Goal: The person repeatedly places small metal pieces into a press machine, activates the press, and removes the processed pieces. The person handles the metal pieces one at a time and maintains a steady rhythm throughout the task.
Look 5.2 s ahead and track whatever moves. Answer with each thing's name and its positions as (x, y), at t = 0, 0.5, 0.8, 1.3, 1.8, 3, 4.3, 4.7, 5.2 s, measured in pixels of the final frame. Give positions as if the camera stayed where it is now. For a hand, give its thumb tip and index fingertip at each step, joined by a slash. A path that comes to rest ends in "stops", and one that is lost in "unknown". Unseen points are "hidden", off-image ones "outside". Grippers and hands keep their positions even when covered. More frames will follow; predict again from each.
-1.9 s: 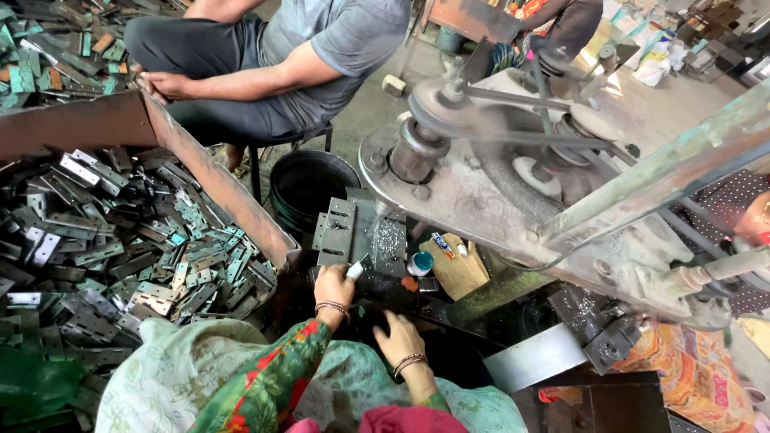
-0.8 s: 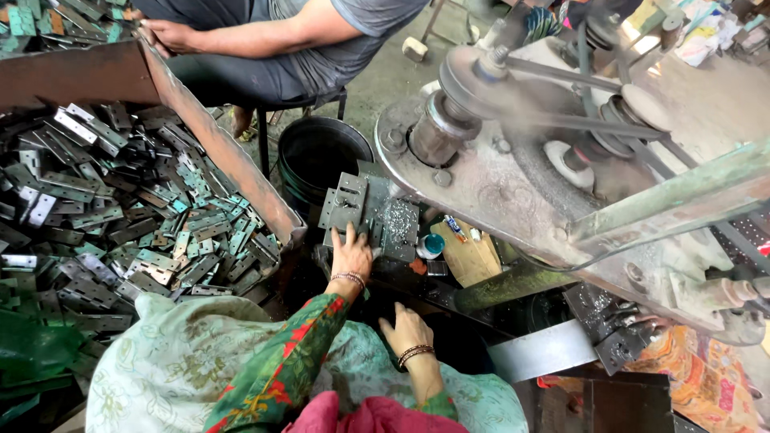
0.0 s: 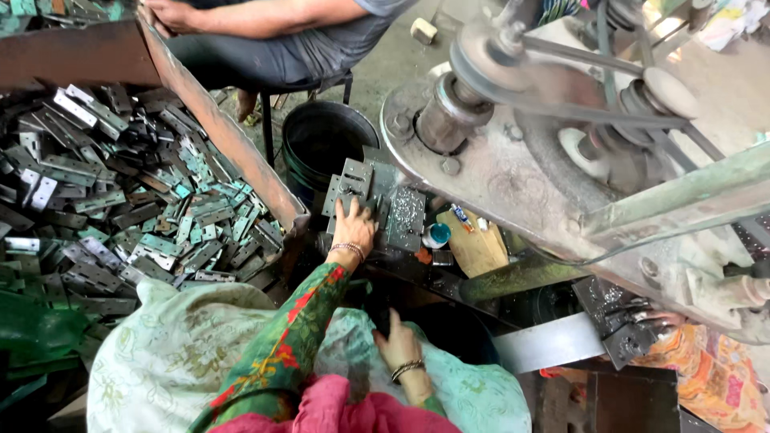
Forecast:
small metal hinge: (372, 210) (370, 206) (372, 205) (371, 210) (374, 198) (305, 193) hidden hidden hidden
small metal hinge: hidden hidden hidden hidden hidden hidden (225, 222) (341, 208) (366, 232)
left hand: (373, 226)/(367, 223) (372, 223)/(367, 218) (372, 224)/(368, 218) (372, 230)/(364, 226) (371, 219)/(368, 212) (317, 214)/(306, 189) (241, 221)/(211, 214) (342, 215)/(329, 200) (375, 247)/(365, 239)

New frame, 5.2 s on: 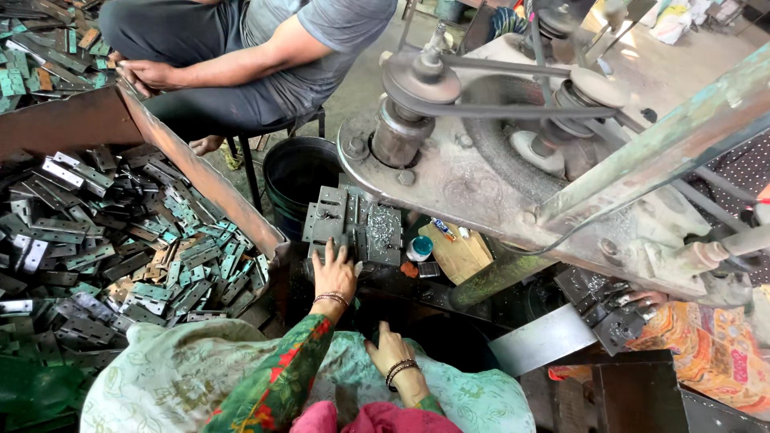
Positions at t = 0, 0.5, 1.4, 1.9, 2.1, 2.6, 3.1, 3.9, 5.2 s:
small metal hinge: (349, 248) (351, 231) (348, 215) (354, 208) (356, 208) (350, 259) (348, 260) (355, 265) (354, 235)
bent lever with green wrapped grip: (371, 328) (370, 340) (368, 341) (367, 341) (368, 343) (371, 335) (373, 334) (387, 300) (371, 338)
left hand: (359, 261)/(349, 254) (358, 246)/(352, 243) (356, 237)/(350, 237) (353, 232)/(351, 227) (352, 233)/(351, 227) (350, 280)/(347, 275) (348, 280)/(348, 273) (360, 267)/(355, 261) (356, 251)/(351, 250)
right hand: (365, 341)/(383, 326) (365, 346)/(382, 330) (363, 351)/(380, 330) (364, 349)/(381, 330) (365, 353)/(382, 334) (366, 344)/(382, 329) (369, 348)/(386, 333) (382, 304)/(394, 291) (365, 350)/(383, 333)

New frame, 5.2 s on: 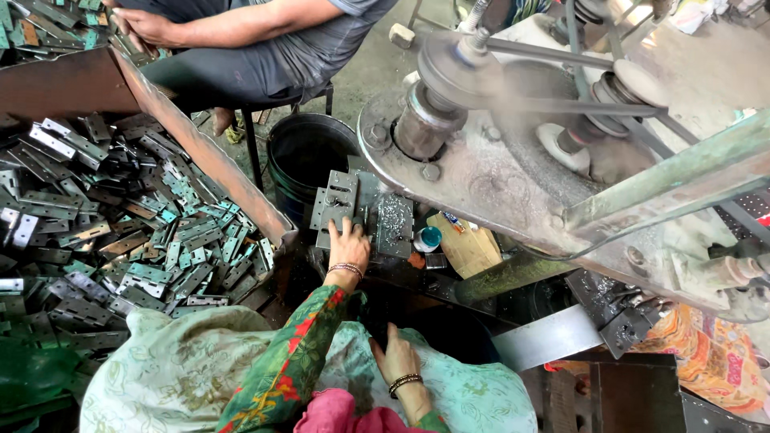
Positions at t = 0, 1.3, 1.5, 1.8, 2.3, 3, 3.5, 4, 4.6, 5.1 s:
small metal hinge: (365, 224) (364, 208) (367, 205) (365, 205) (365, 203) hidden hidden hidden hidden hidden
small metal hinge: hidden hidden hidden hidden hidden hidden hidden (221, 220) (350, 214) (362, 230)
left hand: (366, 241)/(360, 239) (366, 227)/(361, 226) (366, 226)/(361, 222) (366, 227)/(360, 221) (371, 224)/(364, 220) (254, 261)/(237, 252) (253, 252)/(253, 249) (250, 240)/(231, 218) (346, 229)/(348, 208) (364, 244)/(358, 241)

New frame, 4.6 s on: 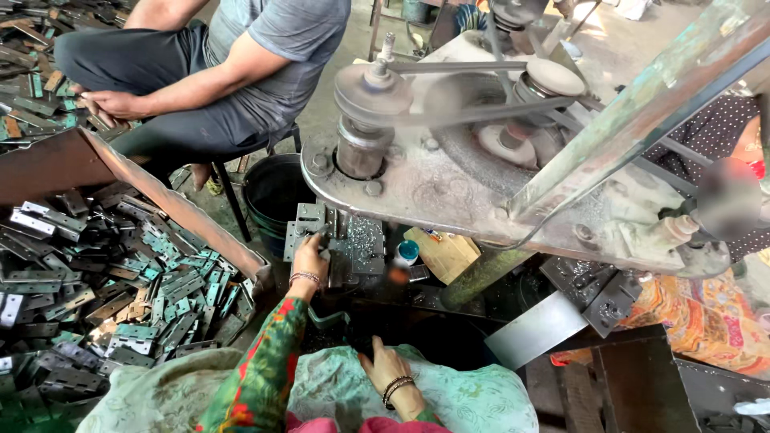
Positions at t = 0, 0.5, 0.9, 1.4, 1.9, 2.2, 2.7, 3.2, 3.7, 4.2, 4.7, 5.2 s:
small metal hinge: (322, 239) (335, 252) (337, 239) (334, 235) (333, 230) (333, 230) (335, 223) (330, 241) (331, 266) (365, 266) (336, 258) (337, 239)
left hand: (320, 254)/(320, 234) (339, 266)/(333, 264) (337, 257)/(335, 257) (335, 254)/(333, 252) (337, 250)/(335, 246) (337, 251)/(333, 250) (339, 243)/(334, 240) (336, 262)/(330, 260) (335, 288)/(333, 277) (340, 273)/(340, 265) (339, 276)/(332, 271) (342, 261)/(339, 258)
right hand: (359, 356)/(376, 336) (361, 349)/(379, 335) (364, 350)/(378, 319) (362, 362)/(376, 335) (361, 367)/(377, 341) (360, 356)/(376, 333) (359, 364)/(373, 340) (360, 352)/(374, 333) (361, 356)/(379, 335) (368, 279)/(373, 269) (353, 299)/(347, 273) (362, 357)/(378, 332)

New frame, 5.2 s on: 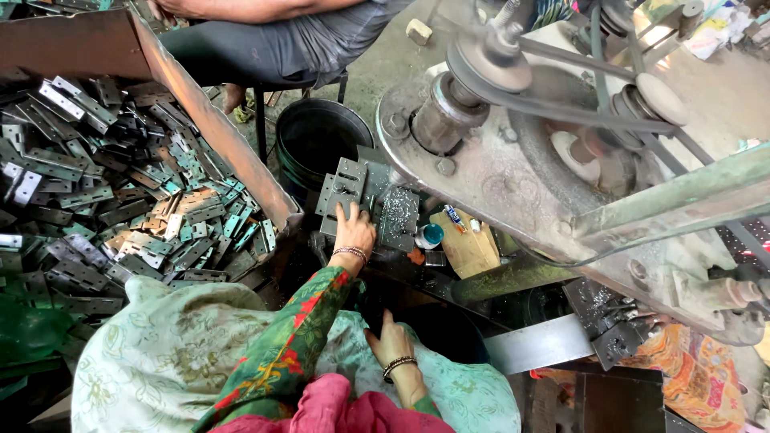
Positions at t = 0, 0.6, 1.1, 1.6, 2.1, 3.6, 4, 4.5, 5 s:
small metal hinge: (369, 208) (370, 202) (366, 198) (370, 187) (344, 185) hidden hidden hidden hidden
small metal hinge: hidden hidden hidden hidden hidden hidden (197, 200) (336, 197) (365, 221)
left hand: (369, 231)/(365, 228) (373, 220)/(365, 217) (368, 223)/(362, 219) (371, 210)/(365, 208) (347, 211)/(348, 189) (222, 208)/(215, 208) (221, 205)/(213, 203) (332, 199)/(328, 189) (364, 238)/(359, 231)

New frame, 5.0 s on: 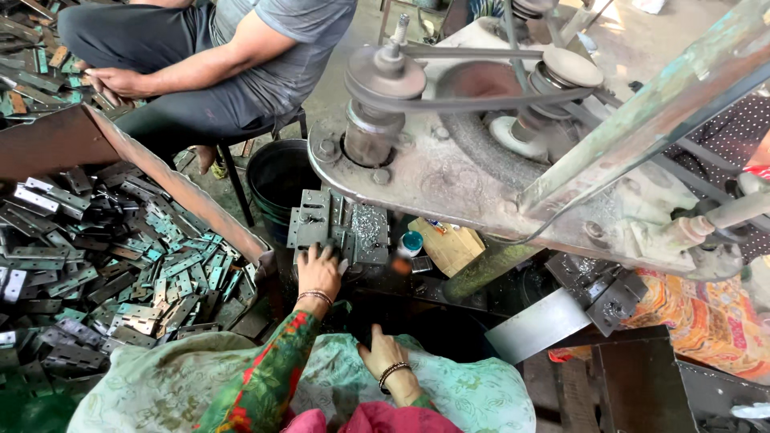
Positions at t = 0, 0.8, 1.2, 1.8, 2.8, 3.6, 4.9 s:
small metal hinge: (336, 244) (338, 235) (339, 230) (339, 226) (337, 215) (337, 269) (342, 253)
bent lever with green wrapped grip: (362, 331) (366, 346) (368, 339) (370, 335) (363, 347) (362, 336) hidden
left hand: (338, 261)/(333, 256) (342, 252)/(338, 252) (340, 251)/(338, 249) (340, 247)/(337, 246) (339, 238)/(338, 231) (341, 290)/(338, 283) (347, 266)/(338, 260)
right hand: (359, 346)/(376, 332) (361, 352)/(379, 331) (362, 348)/(379, 327) (365, 348)/(381, 327) (359, 353)/(376, 332) (358, 348)/(375, 330) (357, 304)/(358, 279)

